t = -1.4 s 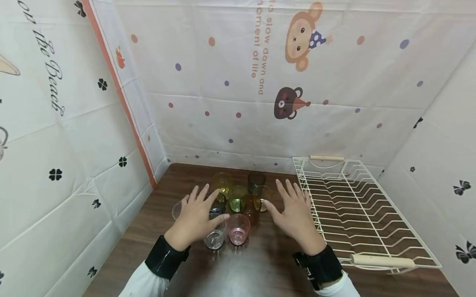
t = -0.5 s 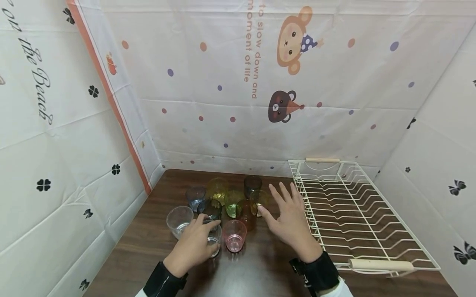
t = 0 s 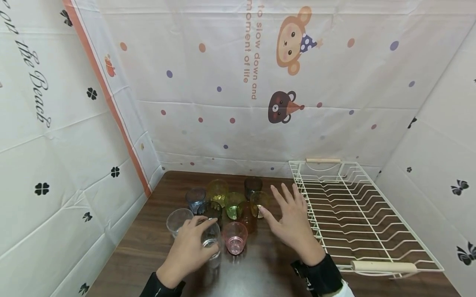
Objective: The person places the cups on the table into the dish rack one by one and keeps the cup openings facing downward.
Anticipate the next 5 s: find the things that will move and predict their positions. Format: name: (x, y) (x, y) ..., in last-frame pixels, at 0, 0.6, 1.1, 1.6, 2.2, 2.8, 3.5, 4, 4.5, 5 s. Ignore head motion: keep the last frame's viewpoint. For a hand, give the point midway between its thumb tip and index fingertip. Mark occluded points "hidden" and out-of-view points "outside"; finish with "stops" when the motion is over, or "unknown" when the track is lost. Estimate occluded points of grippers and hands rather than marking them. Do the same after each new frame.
clear glass cup: (211, 243) (219, 225) (229, 207) (237, 195) (233, 186) (229, 181) (230, 182) (233, 183) (233, 184) (236, 187)
left hand: (218, 234) (219, 213) (220, 196) (221, 185) (222, 179) (222, 178) (225, 180) (227, 180) (229, 183) (232, 185)

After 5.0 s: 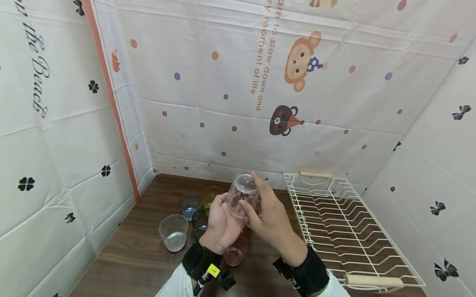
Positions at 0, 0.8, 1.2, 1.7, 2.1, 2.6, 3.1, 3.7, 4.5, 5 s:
clear glass cup: (242, 195) (257, 194) (279, 191) (306, 186) (317, 189) (315, 194) (309, 193) (307, 187) (302, 186) (301, 185)
left hand: (235, 192) (237, 193) (232, 189) (239, 194) (244, 197) (248, 203) (246, 205) (246, 209) (239, 208) (238, 208)
right hand: (247, 188) (263, 188) (288, 185) (317, 179) (329, 182) (326, 189) (318, 191) (315, 185) stops

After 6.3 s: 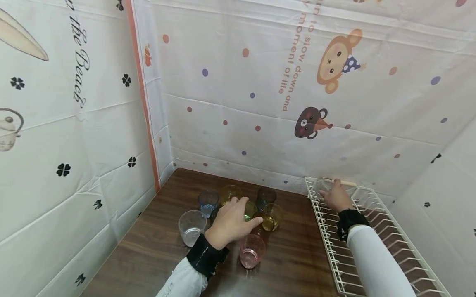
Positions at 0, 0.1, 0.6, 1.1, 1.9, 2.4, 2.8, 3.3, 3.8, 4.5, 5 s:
frosted clear cup: (193, 228) (193, 228) (193, 228) (193, 228) (193, 228) (196, 231) (198, 233) (201, 236) (202, 235) (202, 237) (213, 241)
left hand: (256, 211) (255, 211) (254, 210) (247, 205) (232, 213) (219, 216) (206, 222) (202, 224) (202, 223) (198, 223) (203, 221)
right hand: (333, 187) (333, 188) (332, 188) (333, 189) (333, 186) (315, 193) (304, 207) (298, 218) (298, 218) (301, 220) (306, 220)

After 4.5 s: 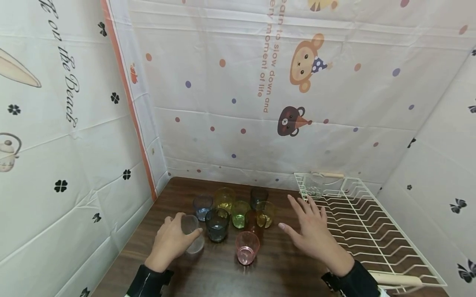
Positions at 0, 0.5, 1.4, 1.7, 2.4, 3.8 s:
frosted clear cup: (192, 233) (201, 236) (221, 215) (222, 208) (232, 205) (254, 208)
left hand: (191, 225) (195, 222) (210, 207) (215, 205) (229, 204) (248, 205)
right hand: (287, 212) (291, 211) (293, 206) (292, 203) (291, 201) (253, 208)

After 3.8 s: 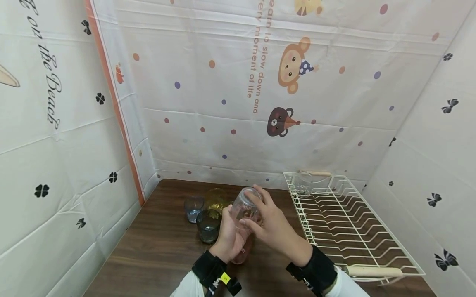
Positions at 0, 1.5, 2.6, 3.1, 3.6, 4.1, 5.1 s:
frosted clear cup: (246, 207) (254, 213) (302, 190) (317, 190) (316, 196) (313, 198) (310, 194)
left hand: (240, 205) (246, 206) (253, 215) (248, 222) (244, 228) (244, 229) (238, 230)
right hand: (245, 208) (255, 210) (307, 187) (323, 184) (322, 193) (317, 196) (315, 191)

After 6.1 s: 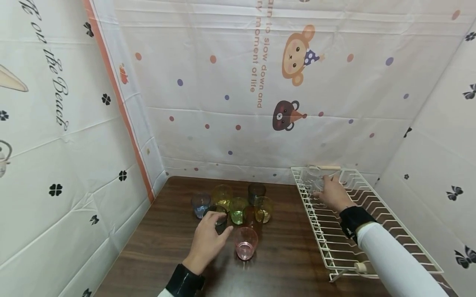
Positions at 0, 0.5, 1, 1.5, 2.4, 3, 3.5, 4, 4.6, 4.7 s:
left hand: (230, 224) (226, 224) (225, 222) (229, 225) (253, 239) (255, 242) (255, 243) (254, 240) (252, 229) (250, 225)
right hand: (323, 186) (323, 188) (323, 187) (324, 187) (308, 182) (295, 191) (287, 198) (284, 204) stops

